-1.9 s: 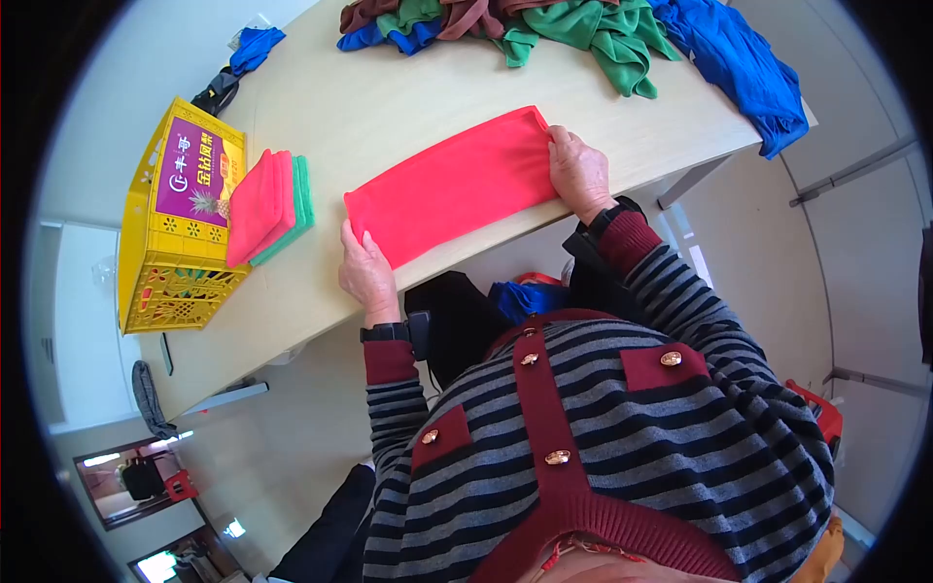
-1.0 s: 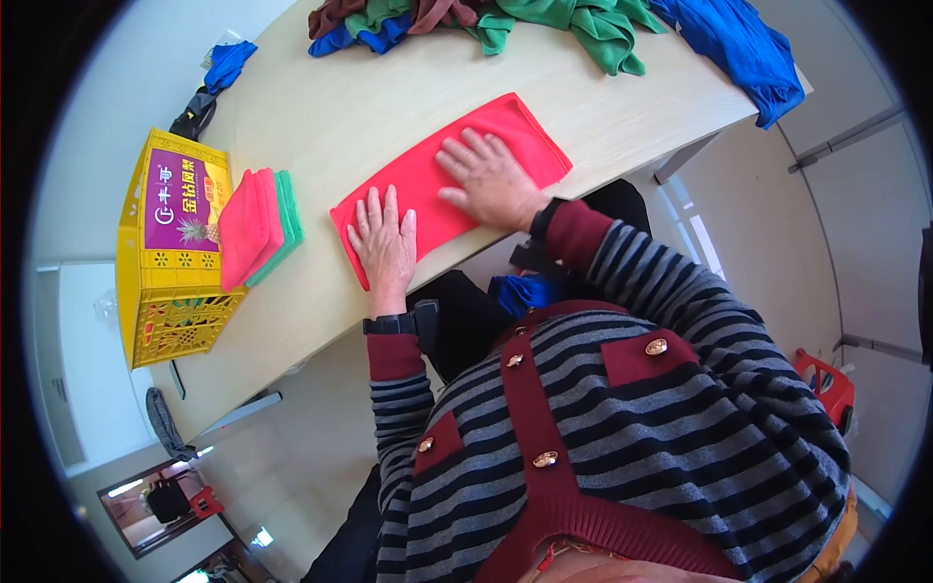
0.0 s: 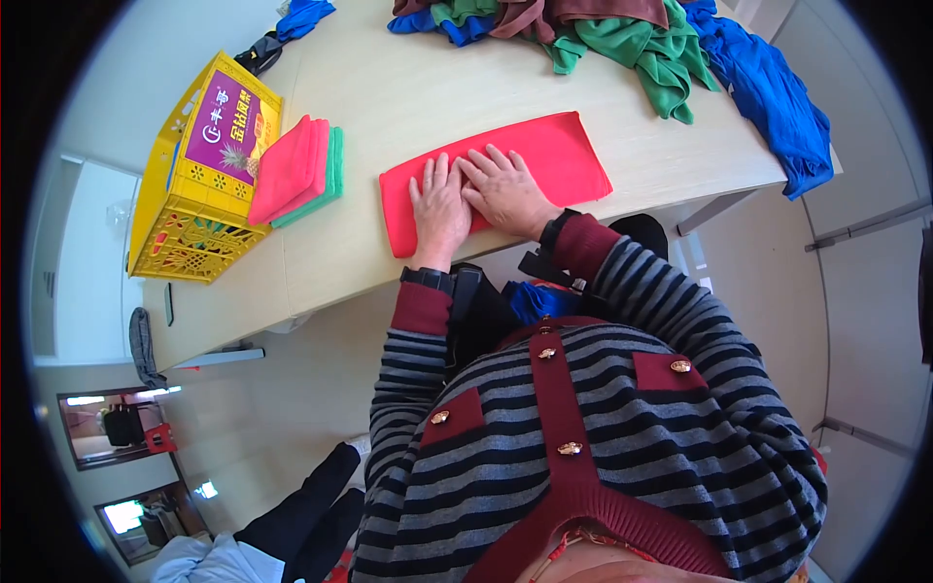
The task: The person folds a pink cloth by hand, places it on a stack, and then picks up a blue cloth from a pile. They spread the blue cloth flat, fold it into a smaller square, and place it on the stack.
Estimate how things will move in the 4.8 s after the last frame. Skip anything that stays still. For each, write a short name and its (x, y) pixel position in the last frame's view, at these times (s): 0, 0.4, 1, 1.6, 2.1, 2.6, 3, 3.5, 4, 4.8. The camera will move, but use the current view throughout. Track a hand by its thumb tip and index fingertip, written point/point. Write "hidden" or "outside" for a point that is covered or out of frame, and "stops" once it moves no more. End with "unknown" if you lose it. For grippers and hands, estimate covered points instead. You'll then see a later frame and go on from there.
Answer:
pink cloth: (493, 175) (494, 180) (490, 178) (487, 184) (486, 188) (461, 194) (467, 174) (515, 165) (515, 171) (503, 176)
left hand: (466, 184)/(450, 157) (452, 196)/(438, 168) (470, 233)/(467, 216) (402, 228)/(390, 234) (400, 207)/(403, 203) (366, 214)/(369, 195) (406, 153)/(407, 141) (532, 144)/(517, 139) (480, 189)/(471, 168) (495, 208)/(479, 172)
right hand: (468, 190)/(465, 156) (516, 173)/(513, 139) (518, 221)/(502, 195) (527, 204)/(516, 180) (481, 201)/(480, 163) (461, 203)/(459, 168) (472, 244)/(461, 211) (501, 271)/(494, 250) (501, 264)/(489, 231) (484, 164)/(490, 133)

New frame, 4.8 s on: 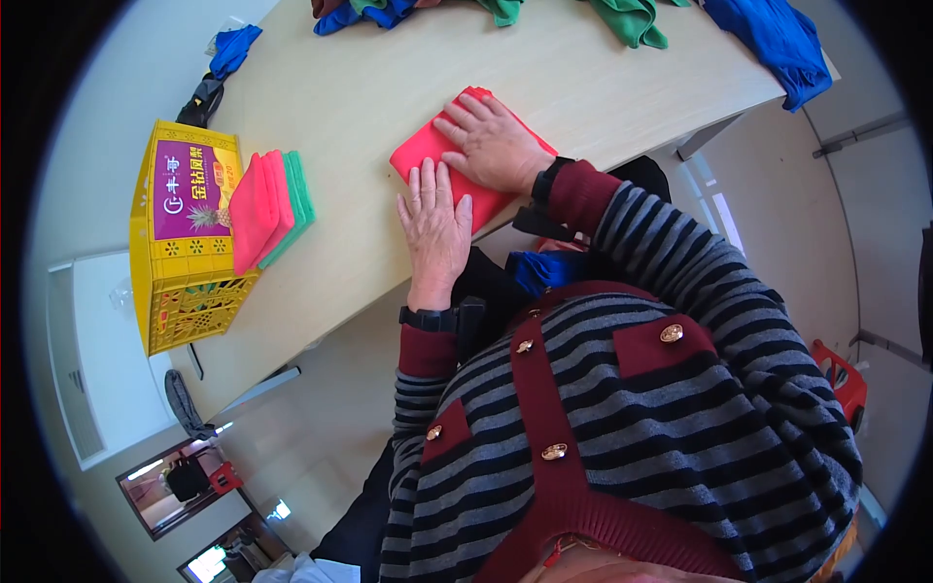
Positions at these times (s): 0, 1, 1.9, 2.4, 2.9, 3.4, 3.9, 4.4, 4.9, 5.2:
left hand: (466, 199)/(439, 164) (475, 203)/(466, 180) (452, 232)/(450, 222) (432, 225)/(428, 199) (481, 225)/(450, 188) (479, 228)/(449, 191) (453, 218)/(432, 184) (445, 174)/(418, 146) (469, 189)/(441, 157) (471, 210)/(443, 177)
right hand: (441, 154)/(440, 117) (456, 143)/(458, 106) (457, 141)/(458, 105) (456, 143)/(458, 107) (456, 157)/(448, 117) (453, 181)/(447, 139) (502, 134)/(500, 91) (462, 139)/(461, 103) (459, 165)/(451, 124) (461, 191)/(446, 153)

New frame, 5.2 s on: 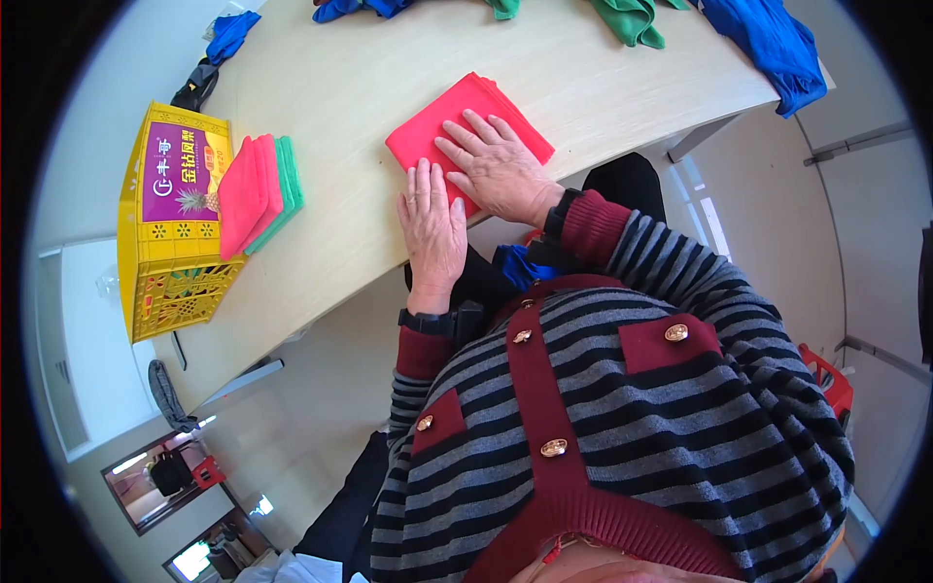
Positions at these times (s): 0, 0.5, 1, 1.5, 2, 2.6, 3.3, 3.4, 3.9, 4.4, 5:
pink cloth: (468, 143) (459, 148) (445, 158) (459, 144) (460, 145) (458, 149) (455, 150) (462, 152) (470, 152) (464, 154) (459, 151)
left hand: (461, 197)/(434, 163) (463, 216)/(439, 173) (489, 224)/(480, 187) (452, 158)/(438, 129) (441, 148)/(416, 121) (425, 194)/(399, 168) (441, 179)/(413, 150) (453, 155)/(419, 123) (466, 134)/(430, 106) (473, 203)/(433, 168) (425, 194)/(419, 164)
right hand: (451, 178)/(439, 140) (507, 153)/(505, 114) (474, 140)/(475, 117) (447, 162)/(442, 121) (461, 141)/(463, 97) (427, 170)/(417, 125) (447, 140)/(441, 102) (449, 142)/(442, 105) (464, 128)/(459, 91) (439, 174)/(427, 132) (467, 149)/(468, 107)

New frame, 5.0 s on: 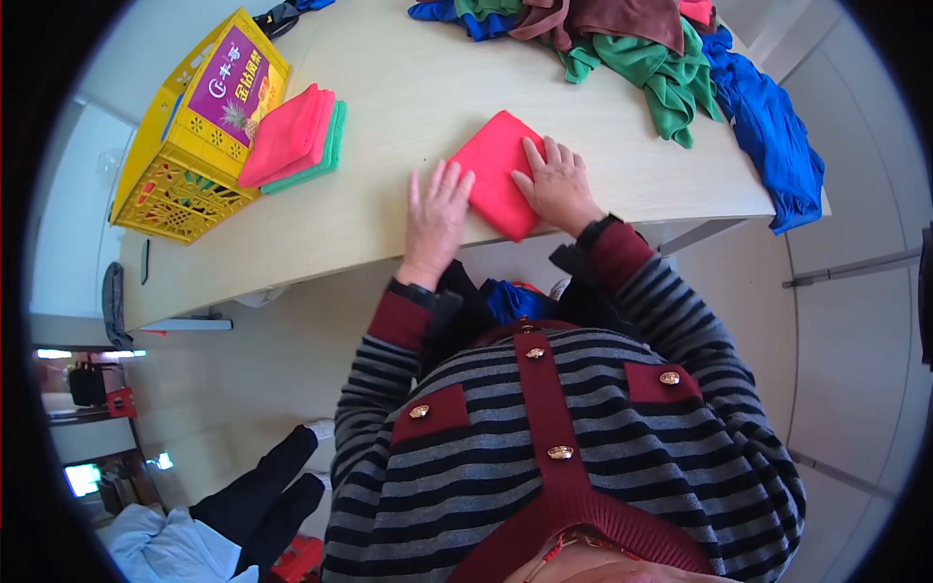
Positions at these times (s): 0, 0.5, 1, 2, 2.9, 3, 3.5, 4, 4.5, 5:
pink cloth: (504, 173) (507, 179) (499, 183) (499, 177) (412, 252) (367, 225) (278, 126) stops
left hand: (462, 198)/(468, 171) (474, 192)/(459, 159) (473, 194)/(455, 161) (500, 230)/(481, 184) (373, 255)/(384, 241) (327, 228)/(338, 216) (254, 126)/(265, 125) (253, 127)/(265, 125) (258, 159)/(274, 158) (423, 201)/(424, 205)
right hand: (512, 174)/(525, 141) (458, 191)/(459, 149) (503, 157)/(509, 127) (504, 168)/(510, 134) (479, 213)/(477, 176) (505, 199)/(507, 166) (520, 199)/(524, 166) (519, 199)/(523, 167) (534, 201)/(536, 173) (682, 108)/(678, 108)

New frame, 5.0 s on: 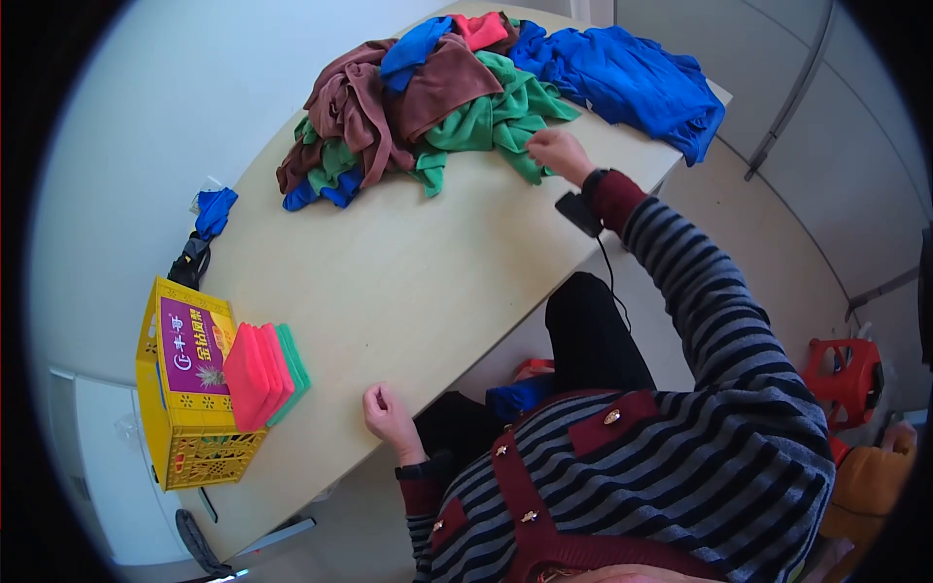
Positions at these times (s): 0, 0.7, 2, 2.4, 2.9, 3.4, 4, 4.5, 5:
blue cloth: (414, 51) (414, 51) (469, 246) (489, 211) (546, 252) (438, 298) (348, 314) (337, 308) (310, 350)
brown cloth: (445, 87) (438, 89) (446, 287) (449, 251) (454, 121) (455, 169) stops
left hand: (381, 386)/(384, 388) (386, 382)/(387, 384) (420, 371)/(414, 366) (412, 360)/(416, 361) (440, 138)/(402, 94) (362, 275)/(370, 263) (200, 324)/(201, 308) (192, 349)/(192, 336) (177, 407)/(174, 390)
right hand: (528, 147)/(526, 148) (475, 89)/(477, 92) (448, 274)/(432, 247) (509, 214)/(510, 191) (576, 203)/(542, 199) (440, 276)/(434, 272) (453, 208)/(447, 205) (378, 141)/(369, 148) (386, 168)/(377, 176)

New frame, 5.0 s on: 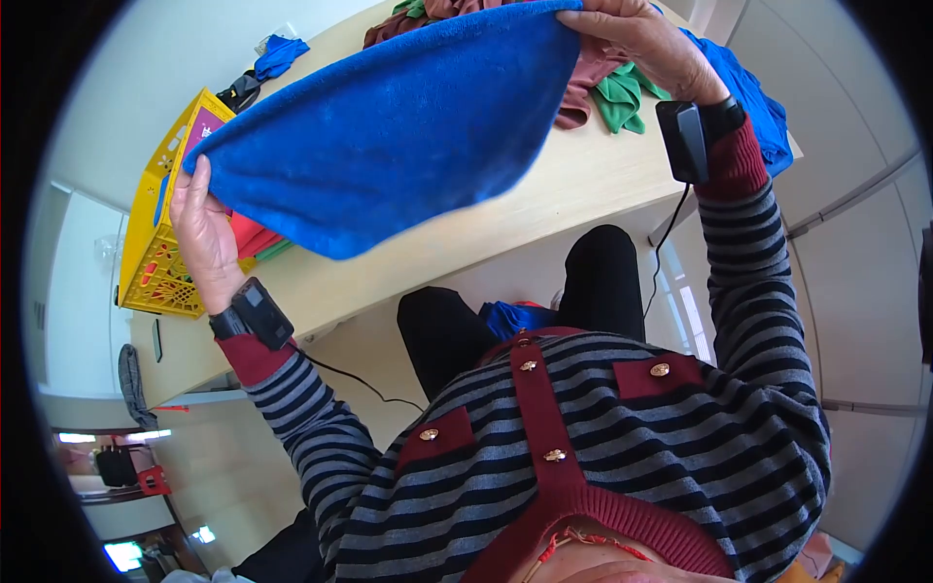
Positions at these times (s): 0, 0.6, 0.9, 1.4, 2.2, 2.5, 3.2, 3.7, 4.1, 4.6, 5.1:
blue cloth: (397, 128) (439, 187) (446, 181) (461, 180) (454, 174) (466, 169) (450, 175) (445, 174) (428, 183) stops
left hand: (199, 154)/(205, 139) (340, 159)/(332, 158) (509, 229)/(512, 204) (521, 202)/(517, 197) (514, 172)/(505, 172) (462, 119)/(458, 125) (518, 176)/(519, 172) (521, 173)/(523, 172) (492, 212)/(484, 197) (383, 285)/(367, 273) (412, 269)/(398, 256)
right hand: (561, 15)/(545, 19) (497, 98)/(496, 98) (548, 177)/(546, 170) (553, 211)/(546, 196) (551, 195)/(545, 189) (545, 191)/(535, 187) (535, 176)/(535, 172) (533, 175)/(527, 163) (521, 173)/(509, 166) (526, 163)/(517, 158) (527, 152)/(516, 147)

